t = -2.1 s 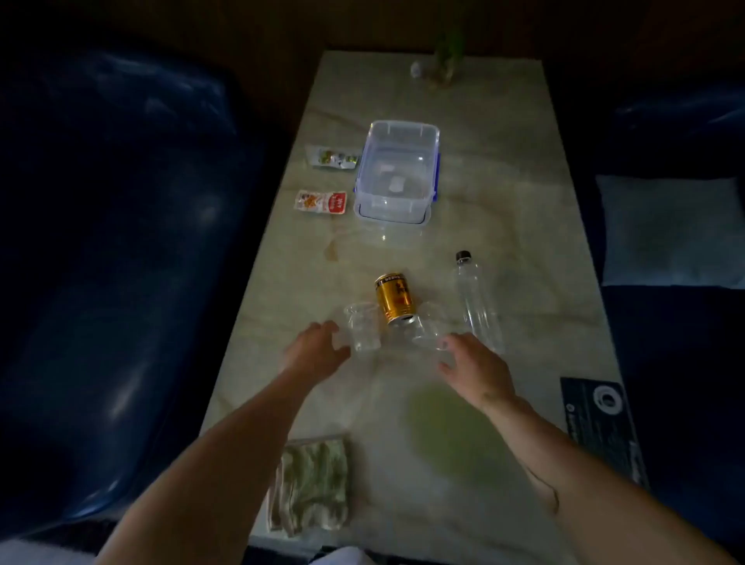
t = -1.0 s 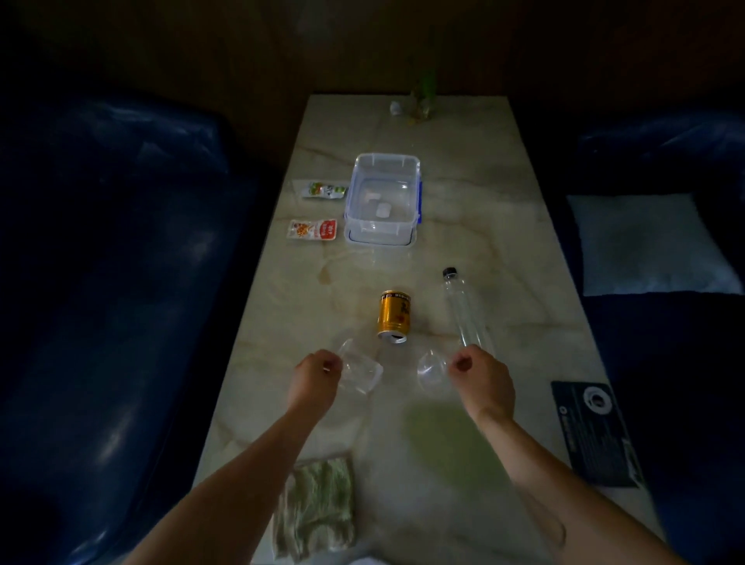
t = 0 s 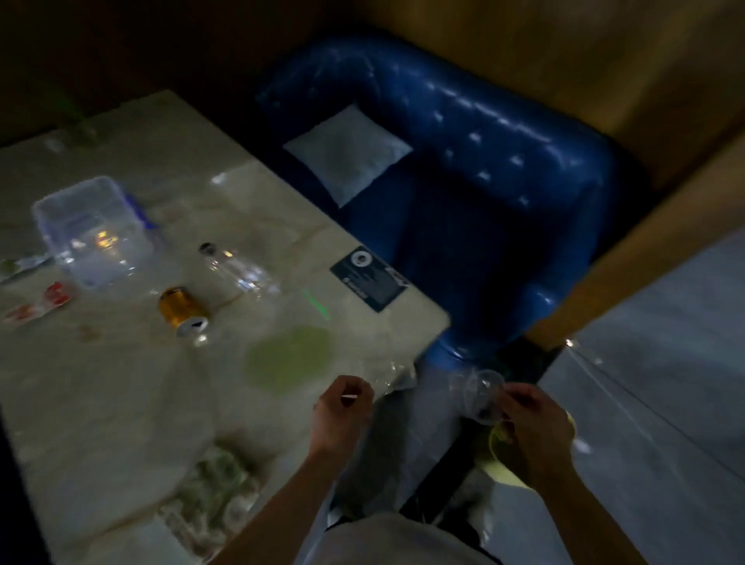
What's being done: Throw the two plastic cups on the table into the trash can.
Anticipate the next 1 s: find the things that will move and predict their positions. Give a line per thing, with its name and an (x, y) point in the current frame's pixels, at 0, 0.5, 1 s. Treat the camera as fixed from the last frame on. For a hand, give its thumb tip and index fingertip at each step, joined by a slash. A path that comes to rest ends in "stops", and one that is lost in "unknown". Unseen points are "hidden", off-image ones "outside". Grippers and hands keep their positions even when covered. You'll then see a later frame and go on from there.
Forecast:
clear plastic cup: (392, 379) (599, 390) (612, 417)
clear plastic cup: (478, 395) (683, 437) (676, 467)
left hand: (372, 393)/(374, 394) (565, 393)/(568, 390) (584, 416)/(591, 416)
right hand: (506, 397)/(505, 396) (705, 452)/(714, 448) (691, 475)/(695, 476)

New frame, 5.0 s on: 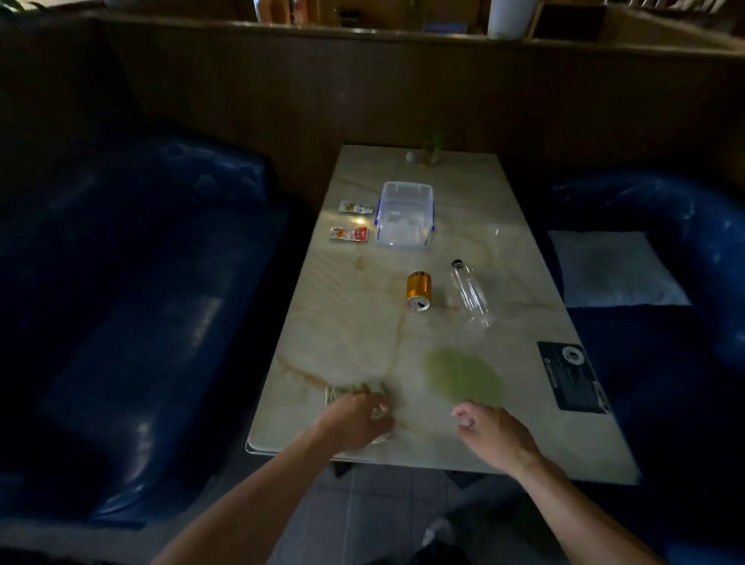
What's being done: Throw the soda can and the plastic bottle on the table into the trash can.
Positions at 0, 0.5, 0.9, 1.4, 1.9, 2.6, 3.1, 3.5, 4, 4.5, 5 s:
gold soda can: (419, 290) (419, 290) (419, 290) (418, 290) (418, 292) (411, 311) (445, 334) (549, 401) outside outside outside
clear plastic bottle with black cap: (471, 295) (471, 295) (471, 295) (468, 291) (469, 294) (473, 318) (518, 357) (615, 461) outside outside outside
left hand: (392, 416)/(388, 406) (417, 341)/(406, 337) (429, 307)/(413, 296) (433, 295)/(412, 281) (432, 293)/(412, 289) (412, 313)/(398, 309) (436, 340)/(428, 329) (539, 405)/(531, 388) outside outside outside
right hand: (459, 420)/(452, 412) (478, 339)/(477, 337) (482, 305)/(491, 299) (468, 306)/(487, 292) (471, 303)/(483, 304) (485, 328)/(489, 331) (532, 384)/(525, 386) (625, 501)/(616, 497) outside outside outside

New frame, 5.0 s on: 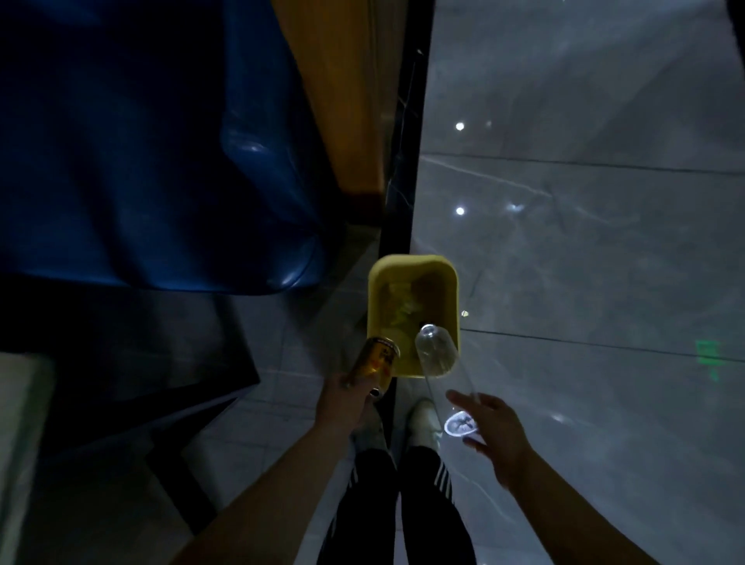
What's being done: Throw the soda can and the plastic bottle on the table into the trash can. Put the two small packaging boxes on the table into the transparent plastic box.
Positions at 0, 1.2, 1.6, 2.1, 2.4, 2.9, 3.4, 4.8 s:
gold soda can: (374, 366) (391, 309) (391, 309) hidden hidden hidden hidden hidden
clear plastic bottle with black cap: (446, 379) (405, 339) hidden hidden hidden hidden hidden hidden
left hand: (379, 374)/(361, 377) (384, 366)/(381, 361) (326, 383)/(325, 379) outside unknown
right hand: (446, 392)/(459, 395) (417, 389)/(423, 379) (392, 394)/(393, 379) outside unknown

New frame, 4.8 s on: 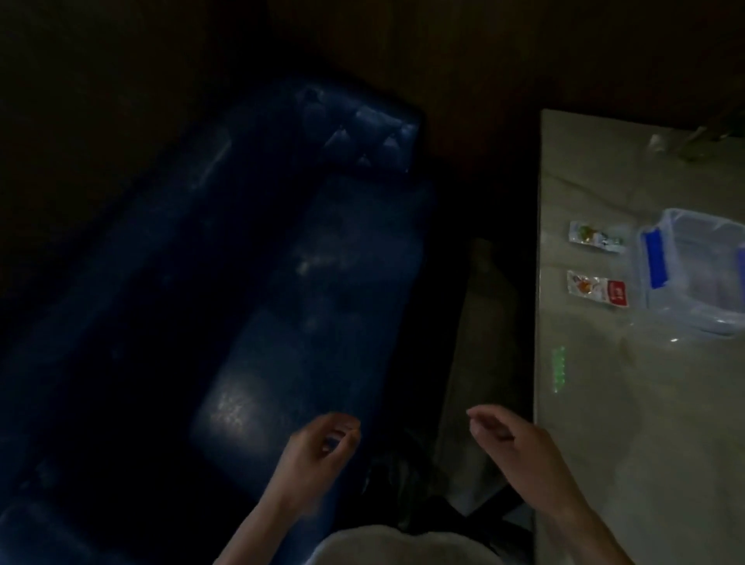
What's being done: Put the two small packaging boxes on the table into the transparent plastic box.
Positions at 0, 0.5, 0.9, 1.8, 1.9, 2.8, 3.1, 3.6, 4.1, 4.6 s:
green and white snack packet: (597, 238) (597, 238) (597, 238) (597, 238) (597, 238) (595, 238) (594, 241) (607, 224) (717, 223) (689, 255)
red and white snack packet: (597, 289) (597, 289) (597, 289) (597, 289) (597, 289) (596, 288) (595, 286) (618, 265) (729, 266) (706, 284)
left hand: (357, 428)/(364, 421) (463, 333)/(465, 331) (561, 301)/(564, 301) (572, 236)/(572, 238) (576, 227)/(579, 230) (596, 237)/(615, 229) (594, 235)/(607, 231) (611, 219)/(621, 217) (712, 214)/(726, 212) (694, 246)/(704, 250)
right hand: (470, 420)/(464, 415) (557, 389)/(554, 380) (627, 369)/(633, 355) (592, 285)/(603, 292) (589, 275)/(603, 288) (589, 275)/(618, 299) (591, 276)/(601, 290) (617, 263)/(622, 266) (733, 265)/(738, 270) (716, 283)/(718, 289)

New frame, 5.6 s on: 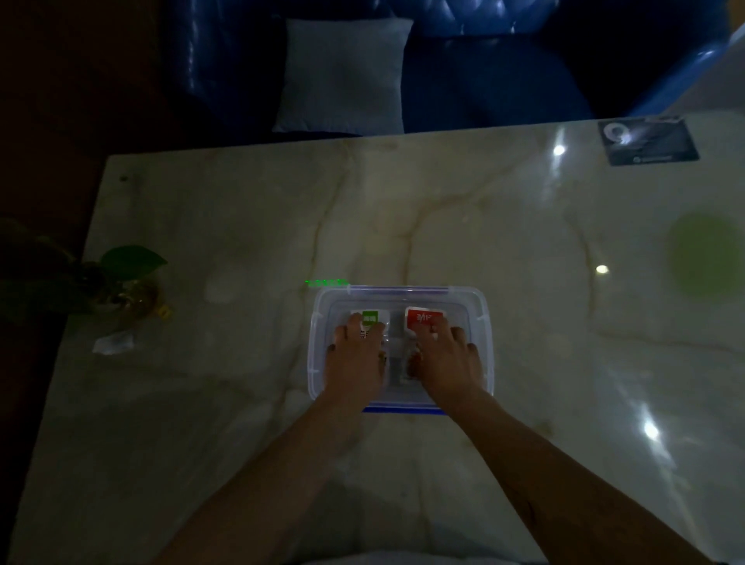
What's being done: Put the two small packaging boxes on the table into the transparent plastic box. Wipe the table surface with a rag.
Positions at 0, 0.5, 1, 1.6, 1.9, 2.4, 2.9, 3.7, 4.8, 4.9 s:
left hand: (377, 356)/(376, 320) (369, 355)/(372, 316) (375, 360)/(373, 343) (430, 500)/(434, 479) (554, 562)/(544, 531) outside outside outside outside outside
right hand: (417, 363)/(417, 318) (423, 363)/(420, 317) (423, 379)/(421, 359) (504, 539)/(497, 515) outside outside outside outside outside outside

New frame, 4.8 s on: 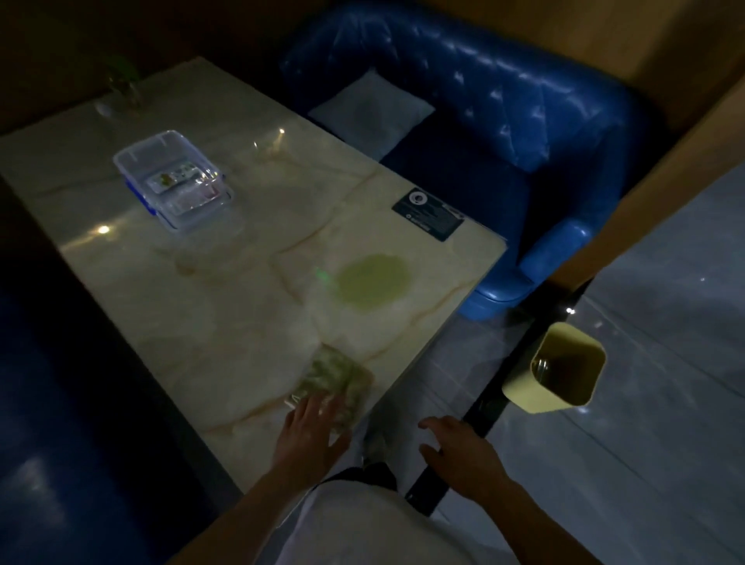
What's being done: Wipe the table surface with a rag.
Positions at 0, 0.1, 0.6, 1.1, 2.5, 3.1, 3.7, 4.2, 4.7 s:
folded green rag: (331, 386) (332, 385) (327, 384) (328, 385) (340, 267) (358, 283) (345, 361) (369, 301) (395, 258)
left hand: (348, 440)/(340, 403) (350, 437)/(345, 395) (353, 398)/(344, 390) (370, 367)/(347, 370) (371, 252)/(351, 238) (378, 291)/(377, 258) (373, 339)/(339, 330) (391, 266)/(359, 264) (424, 254)/(415, 231)
right hand: (423, 439)/(423, 414) (424, 424)/(428, 393) (416, 354)/(419, 314) (438, 306)/(435, 263) (424, 294)/(433, 260) (425, 294)/(434, 260) (425, 296)/(434, 261) (424, 296)/(432, 264) (440, 265)/(445, 245)

